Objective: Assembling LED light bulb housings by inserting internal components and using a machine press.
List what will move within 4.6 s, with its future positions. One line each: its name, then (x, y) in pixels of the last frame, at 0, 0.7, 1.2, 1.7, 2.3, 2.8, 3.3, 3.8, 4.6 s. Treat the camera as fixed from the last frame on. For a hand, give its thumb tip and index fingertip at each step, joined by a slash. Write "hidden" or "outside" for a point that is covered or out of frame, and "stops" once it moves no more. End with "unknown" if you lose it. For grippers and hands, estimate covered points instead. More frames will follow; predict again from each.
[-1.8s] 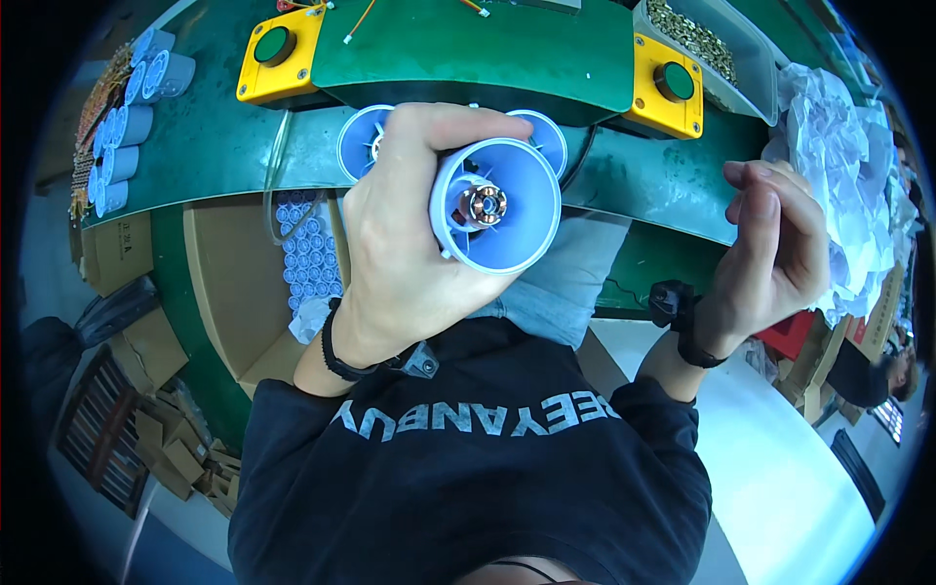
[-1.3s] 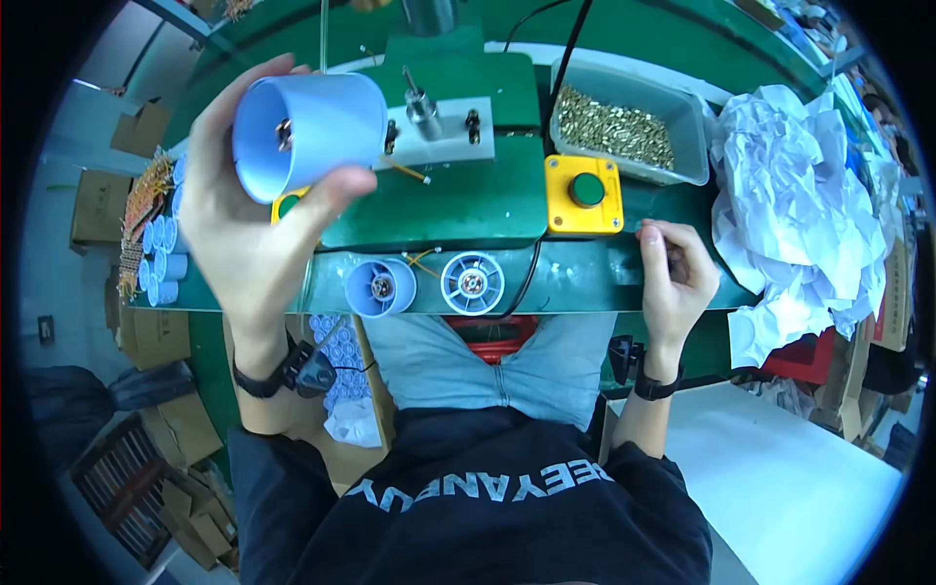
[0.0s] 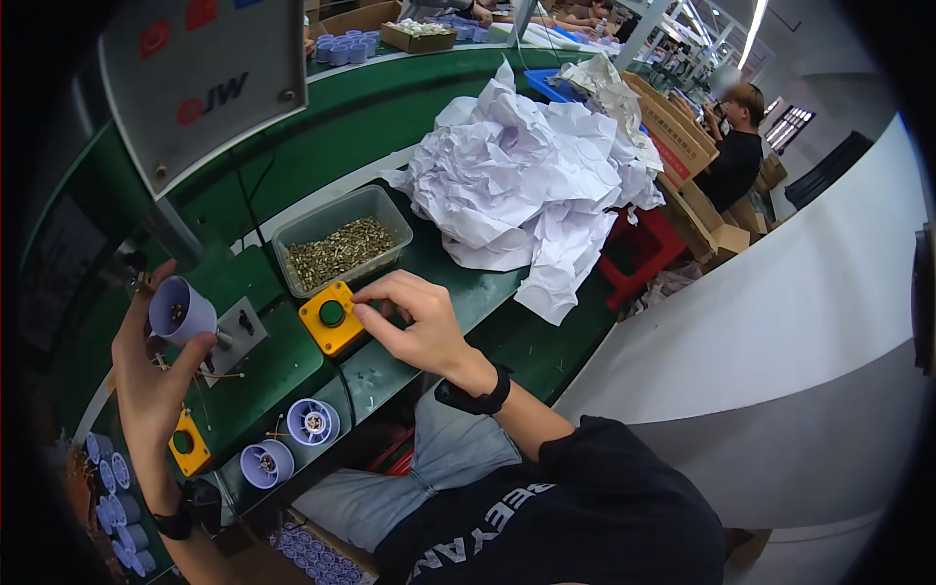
left hand: (192, 338)/(166, 264) (195, 328)/(163, 262) (198, 328)/(173, 264) (188, 453)/(165, 422) (212, 465)/(180, 437) unknown
right hand: (364, 305)/(365, 295) (369, 323)/(370, 299) (368, 320)/(367, 299) (361, 339)/(348, 316) (357, 328)/(348, 315) (359, 250)/(354, 245) (355, 242)/(346, 239) (342, 225)/(340, 217) (196, 284)/(204, 270)

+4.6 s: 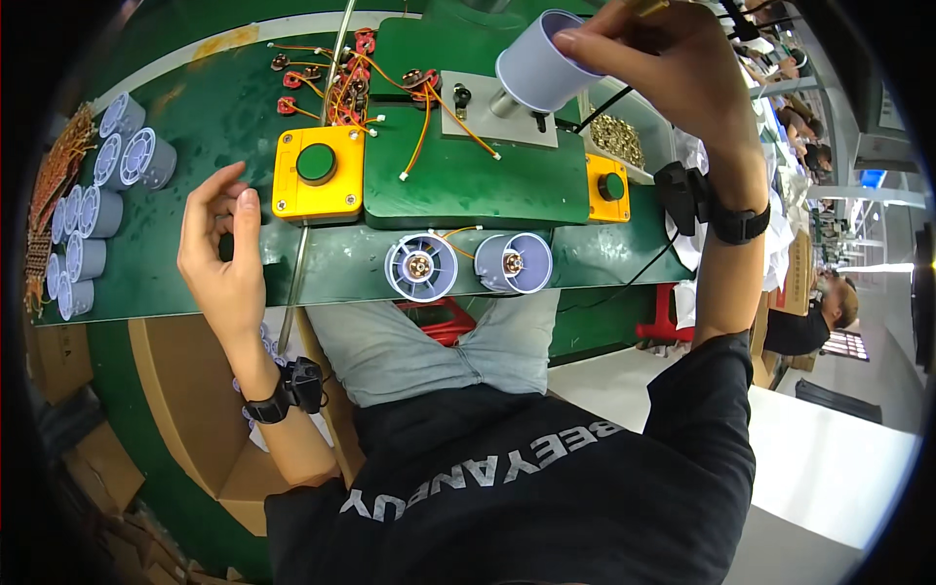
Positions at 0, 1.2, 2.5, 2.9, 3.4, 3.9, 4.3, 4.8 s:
lavender plastic housing: (546, 61) (546, 61) (342, 113) (356, 252) stops
lavender plastic housing: (148, 158) (148, 158) (148, 158) (148, 158) (148, 158) (148, 158) (148, 158) (148, 234)
copper coil component with wires: (564, 53) (564, 53) hidden (356, 253) stops
copper coil component with red board and wires: hidden hidden hidden hidden hidden (432, 78) (541, 132) (648, 209)
left hand: (246, 191)/(239, 168) (327, 193)/(306, 162) (413, 102)/(249, 8) (397, 272)/(334, 211) unknown
right hand: (580, 38)/(590, 37) (633, 171)/(628, 163) (631, 198)/(634, 186) (635, 188)/(638, 179) (438, 96)/(439, 93) (447, 88)/(444, 71) (596, 79)/(574, 49) (625, 221)/(651, 195)

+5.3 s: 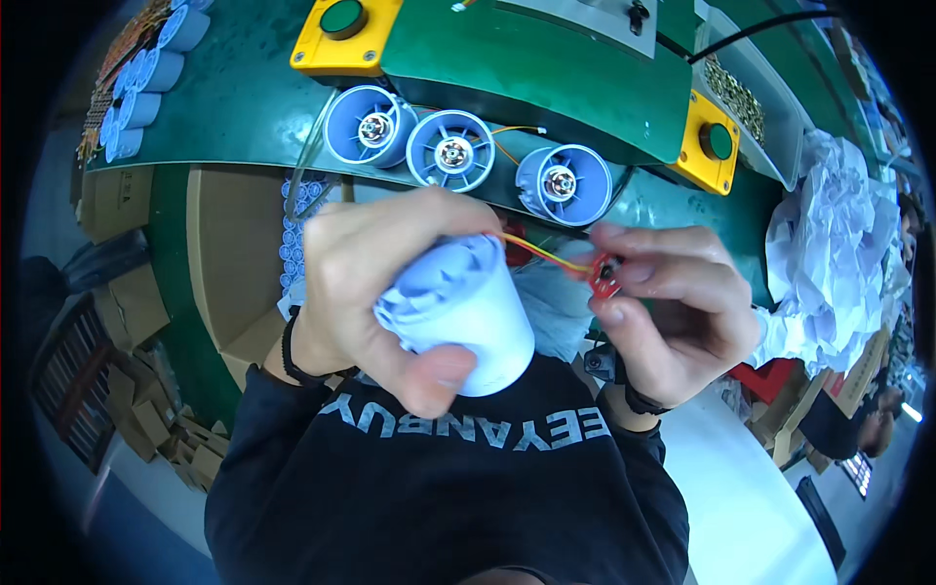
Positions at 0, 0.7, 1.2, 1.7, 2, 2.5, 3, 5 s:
lavender plastic housing: (458, 312) (438, 243) (464, 274) (468, 277) (515, 315) (517, 349) (494, 305) (562, 332)
copper coil component with red board and wires: (605, 273) (730, 324) (678, 304) (656, 296) (592, 315) hidden hidden (599, 347)
left hand: (436, 416)/(472, 178) (458, 334)/(429, 146) (493, 336)/(477, 195) (496, 336)/(481, 205) (533, 320)/(536, 246) (579, 338)/(568, 284) (559, 282)/(558, 235) (600, 368)/(622, 278)
right hand: (589, 295)/(624, 267) (709, 369)/(751, 307) (645, 336)/(685, 288) (628, 330)/(668, 284) (573, 340)/(607, 308) (524, 376)/(533, 351) (513, 324)/(534, 288) (604, 373)/(623, 332)

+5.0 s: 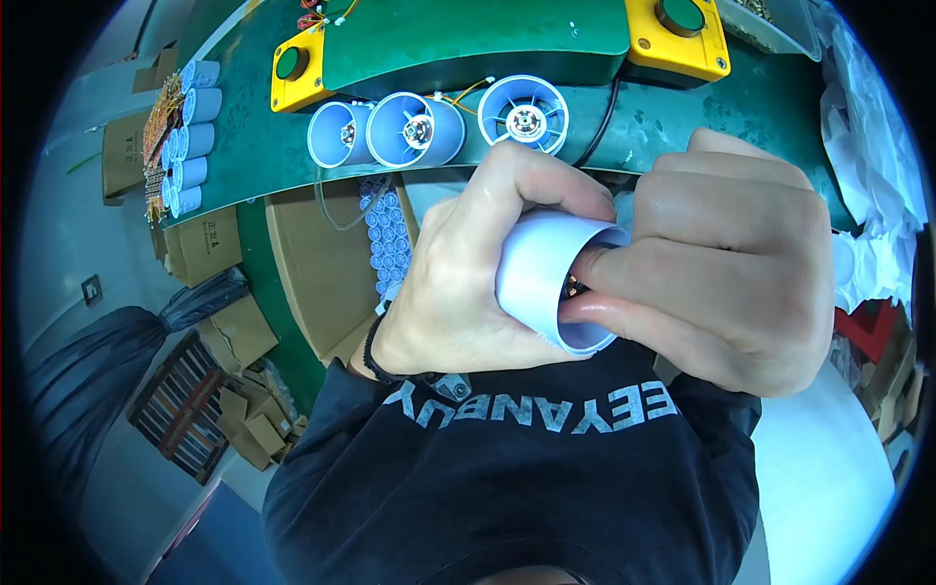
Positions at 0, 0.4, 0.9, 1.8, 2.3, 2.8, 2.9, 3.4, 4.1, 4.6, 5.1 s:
lavender plastic housing: (560, 281) (560, 264) (538, 224) outside outside stops
copper coil component with red board and wires: (573, 287) (567, 271) (536, 219) outside outside stops
left hand: (617, 319)/(591, 200) (598, 332)/(583, 193) (590, 298)/(550, 147) unknown
right hand: (606, 323)/(605, 265) (597, 301)/(599, 249) (700, 153)/(696, 117) (744, 94)/(744, 87) (744, 95)/(747, 79) (715, 39)/(713, 16) (725, 34)/(722, 13) outside unknown

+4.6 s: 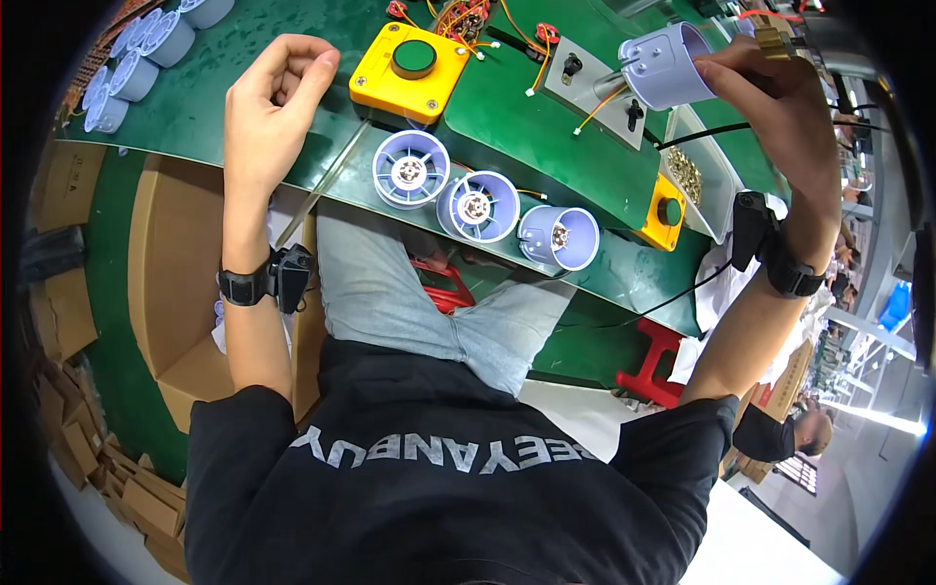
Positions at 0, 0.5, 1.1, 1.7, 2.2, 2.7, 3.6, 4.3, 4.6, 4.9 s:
lavender plastic housing: (667, 66) (667, 66) (667, 66) (667, 66) hidden hidden (567, 3) (317, 117) stops
lavender plastic housing: (105, 114) (105, 114) (105, 114) (105, 114) (105, 114) (105, 114) (105, 114) (105, 114) (109, 110) (88, 160)
left hand: (330, 58)/(328, 55) (327, 53)/(326, 53) (323, 51)/(326, 53) (409, 74)/(399, 61) (460, 123)/(456, 106) (640, 459)/(686, 446) (570, 34)/outside (164, 77)/(132, 60) (125, 113)/(94, 118) (97, 157)/(73, 186)
right hand: (714, 79)/(705, 68) (706, 68)/(696, 51) (709, 71)/(712, 70) (723, 207)/(700, 207) (698, 259)/(672, 242) (702, 267)/(672, 242) (686, 256)/(666, 241) (588, 61)/(569, 18) (571, 58)/(551, 28) (524, 25)/(521, 16)

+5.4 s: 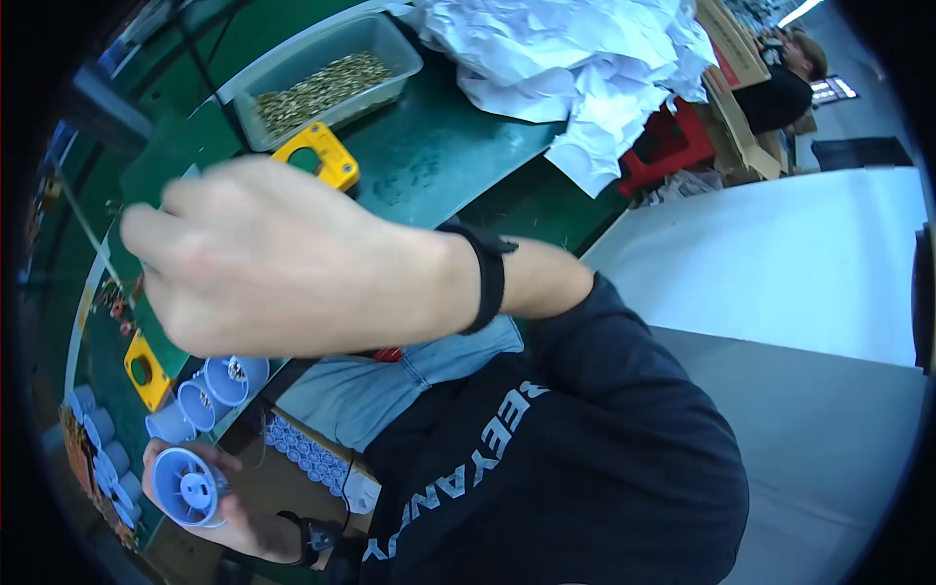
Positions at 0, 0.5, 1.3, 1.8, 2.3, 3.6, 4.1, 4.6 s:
lavender plastic housing: (189, 487) (313, 430) (292, 447) (304, 436) (312, 408) (360, 398) (354, 376) (187, 382)
copper coil component with red board and wires: hidden hidden (377, 368) (328, 373) (303, 415) hidden hidden hidden
left hand: (214, 500)/(156, 444) (371, 463)/(271, 362) (333, 422)/(224, 392) (321, 408)/(247, 408) (354, 381)/(239, 365) (407, 380)/(262, 287) (393, 364)/(280, 249) (188, 354)/(123, 317)
right hand: (214, 301)/(211, 289) (313, 271)/(295, 253) (386, 390)/(374, 361) (339, 390)/(325, 370) (332, 407)/(302, 401) (407, 387)/(362, 382) (398, 372)/(375, 368) (401, 147)/(403, 144)

